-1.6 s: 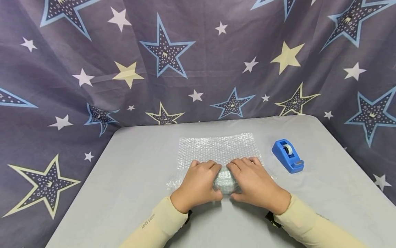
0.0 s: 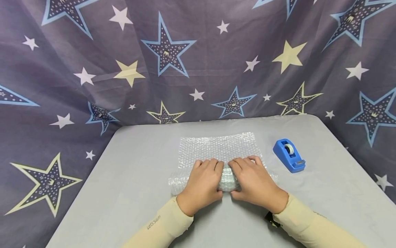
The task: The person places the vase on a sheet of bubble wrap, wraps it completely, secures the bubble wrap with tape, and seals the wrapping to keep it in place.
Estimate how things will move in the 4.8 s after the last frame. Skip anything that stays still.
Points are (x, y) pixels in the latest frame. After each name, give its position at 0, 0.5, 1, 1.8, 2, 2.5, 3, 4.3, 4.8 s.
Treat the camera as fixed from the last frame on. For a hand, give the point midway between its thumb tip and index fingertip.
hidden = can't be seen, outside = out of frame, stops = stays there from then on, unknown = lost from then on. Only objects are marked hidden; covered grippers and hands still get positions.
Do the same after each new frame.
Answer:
bubble wrap with vase: (225, 172) (225, 177) (226, 180) (225, 177) (225, 177) (225, 177) (225, 183) stops
left hand: (214, 176) (214, 184) (214, 187) (214, 183) (214, 183) (214, 182) (214, 189) (216, 185) (216, 186)
right hand: (224, 177) (225, 182) stops

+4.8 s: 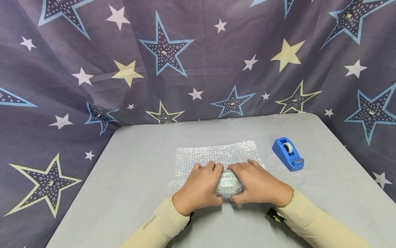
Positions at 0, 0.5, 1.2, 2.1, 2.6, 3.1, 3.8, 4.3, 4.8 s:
left hand: (215, 185) (215, 183) (214, 181) (215, 180) (214, 183) (216, 180) (216, 180) (218, 177) (216, 176)
right hand: (225, 182) (224, 181) (224, 180) (224, 179) (224, 180) (224, 179) (224, 176) stops

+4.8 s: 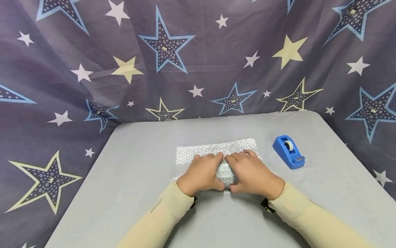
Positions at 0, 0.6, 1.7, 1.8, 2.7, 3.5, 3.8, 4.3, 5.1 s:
left hand: (217, 174) (216, 171) (214, 172) (214, 172) (213, 170) stops
right hand: (222, 172) (223, 171) (223, 169) (223, 169) (223, 168) (224, 165) stops

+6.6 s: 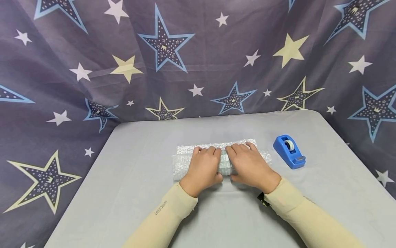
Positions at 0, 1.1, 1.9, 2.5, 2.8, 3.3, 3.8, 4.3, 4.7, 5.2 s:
left hand: (212, 164) (213, 160) (208, 165) (210, 172) (211, 172) (209, 172) (209, 171) (212, 169) stops
right hand: (224, 162) (224, 161) (224, 162) (228, 169) (227, 169) (226, 170) (226, 169) (225, 167) (224, 166) (223, 164)

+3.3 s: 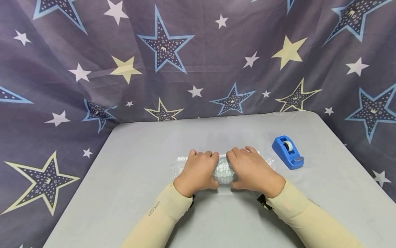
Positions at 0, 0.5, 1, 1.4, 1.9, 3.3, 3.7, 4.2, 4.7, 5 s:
left hand: (208, 173) (208, 172) (211, 170) (212, 170) (212, 168) (212, 162) (211, 162) (211, 168) (211, 172) (211, 171)
right hand: (226, 171) (225, 169) (225, 168) (224, 167) (223, 164) (222, 163) (222, 163) (223, 165) (223, 168) (222, 169)

